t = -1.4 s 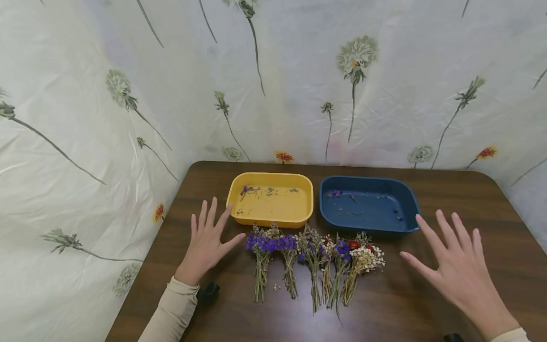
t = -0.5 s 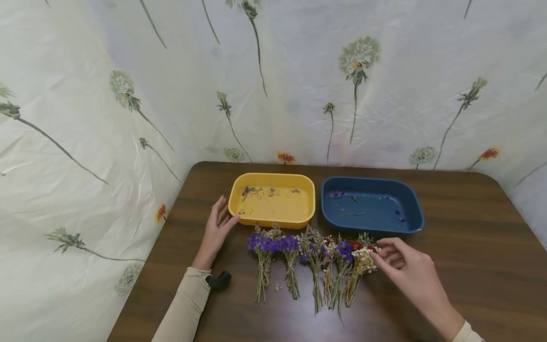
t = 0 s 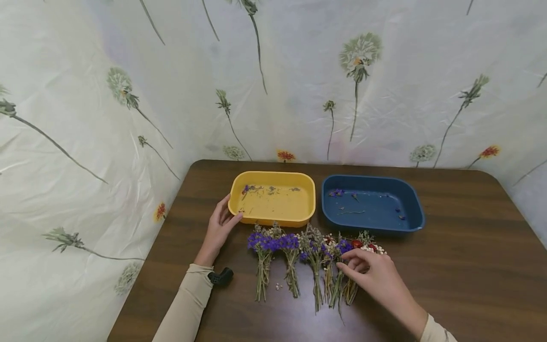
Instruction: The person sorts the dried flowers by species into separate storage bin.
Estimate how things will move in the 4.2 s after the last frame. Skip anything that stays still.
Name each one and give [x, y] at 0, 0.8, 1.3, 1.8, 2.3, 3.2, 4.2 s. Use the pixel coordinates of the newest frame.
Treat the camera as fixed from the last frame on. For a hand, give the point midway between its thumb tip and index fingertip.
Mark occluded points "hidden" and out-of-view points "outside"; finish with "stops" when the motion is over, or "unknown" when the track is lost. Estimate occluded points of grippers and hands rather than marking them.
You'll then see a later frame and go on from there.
purple dried flower bunch: [315, 258] [315, 258] [315, 258] [316, 258] [317, 256] [319, 253] [319, 248]
right hand: [347, 259] [329, 267] [325, 270] [325, 269] [326, 267] [329, 260] [329, 244]

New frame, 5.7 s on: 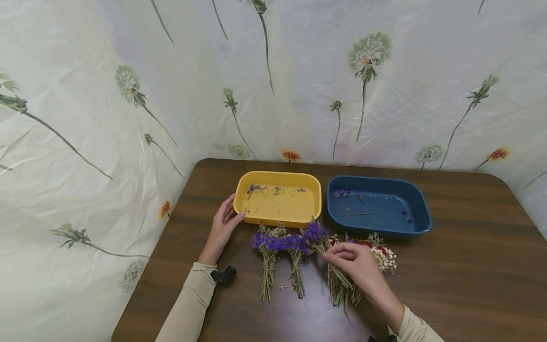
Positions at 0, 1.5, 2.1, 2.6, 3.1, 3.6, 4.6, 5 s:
purple dried flower bunch: [323, 249] [322, 236] [317, 214] [306, 200] [294, 196] [289, 191] [283, 203] [285, 203]
right hand: [332, 252] [332, 237] [326, 215] [316, 204] [304, 198] [300, 193] [297, 204] [297, 201]

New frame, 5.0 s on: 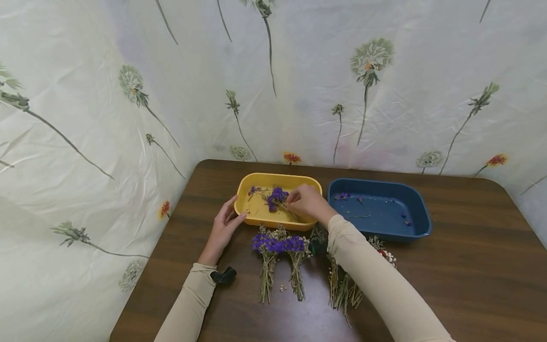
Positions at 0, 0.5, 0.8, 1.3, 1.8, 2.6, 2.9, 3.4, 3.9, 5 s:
purple dried flower bunch: [296, 259] [296, 259] [296, 259] [296, 259] [296, 259] [296, 259] [295, 259] [296, 259] [295, 257] [300, 236]
right hand: [297, 204] [303, 198] [308, 206] [313, 229] [310, 252] [304, 271] [304, 271] [307, 270] [305, 267] [312, 243]

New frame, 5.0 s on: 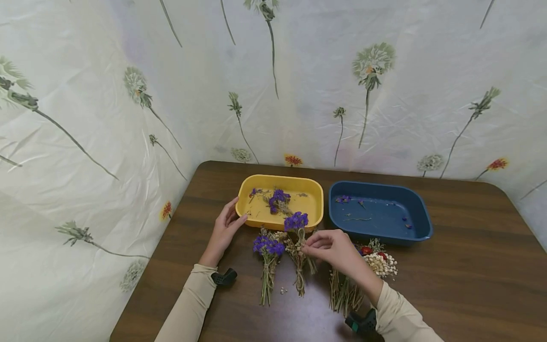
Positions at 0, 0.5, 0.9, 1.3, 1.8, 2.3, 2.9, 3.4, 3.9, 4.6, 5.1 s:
purple dried flower bunch: [301, 237] [300, 224] [298, 216] [293, 211] [289, 210] [286, 212] [285, 214] stops
right hand: [313, 245] [314, 232] [314, 221] [310, 213] [304, 212] [301, 212] [302, 216] [301, 217] [301, 209] [290, 241] [283, 263]

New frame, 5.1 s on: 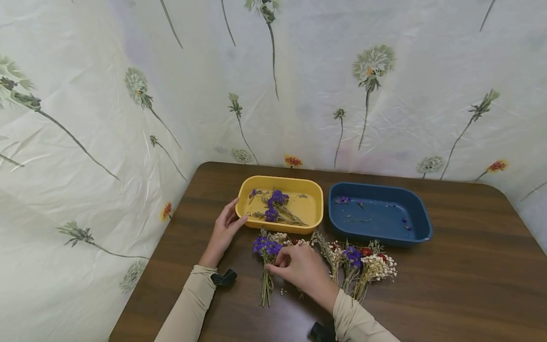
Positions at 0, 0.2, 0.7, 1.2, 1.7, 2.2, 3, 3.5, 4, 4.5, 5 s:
purple dried flower bunch: [268, 262] [268, 262] [268, 262] [269, 262] [269, 262] [269, 260] [272, 255] [281, 245] [290, 232] [296, 219] [297, 207]
right hand: [282, 264] [279, 265] [277, 270] [279, 268] [279, 268] [279, 267] [285, 262] [295, 250] [302, 235] [309, 222] [310, 210]

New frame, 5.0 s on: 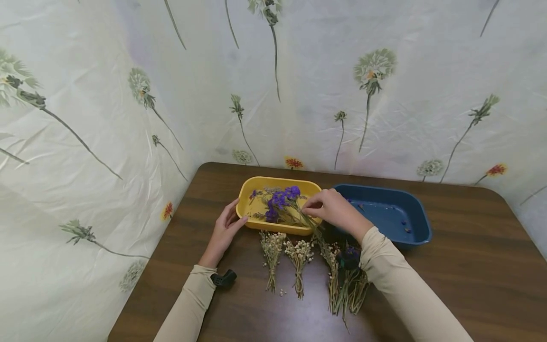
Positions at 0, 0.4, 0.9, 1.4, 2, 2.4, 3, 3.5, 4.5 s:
purple dried flower bunch: [297, 208] [291, 206] [284, 209] stops
right hand: [311, 211] [305, 207] [297, 211] [299, 212] [304, 206] [313, 202] [329, 207] [344, 221] [360, 258]

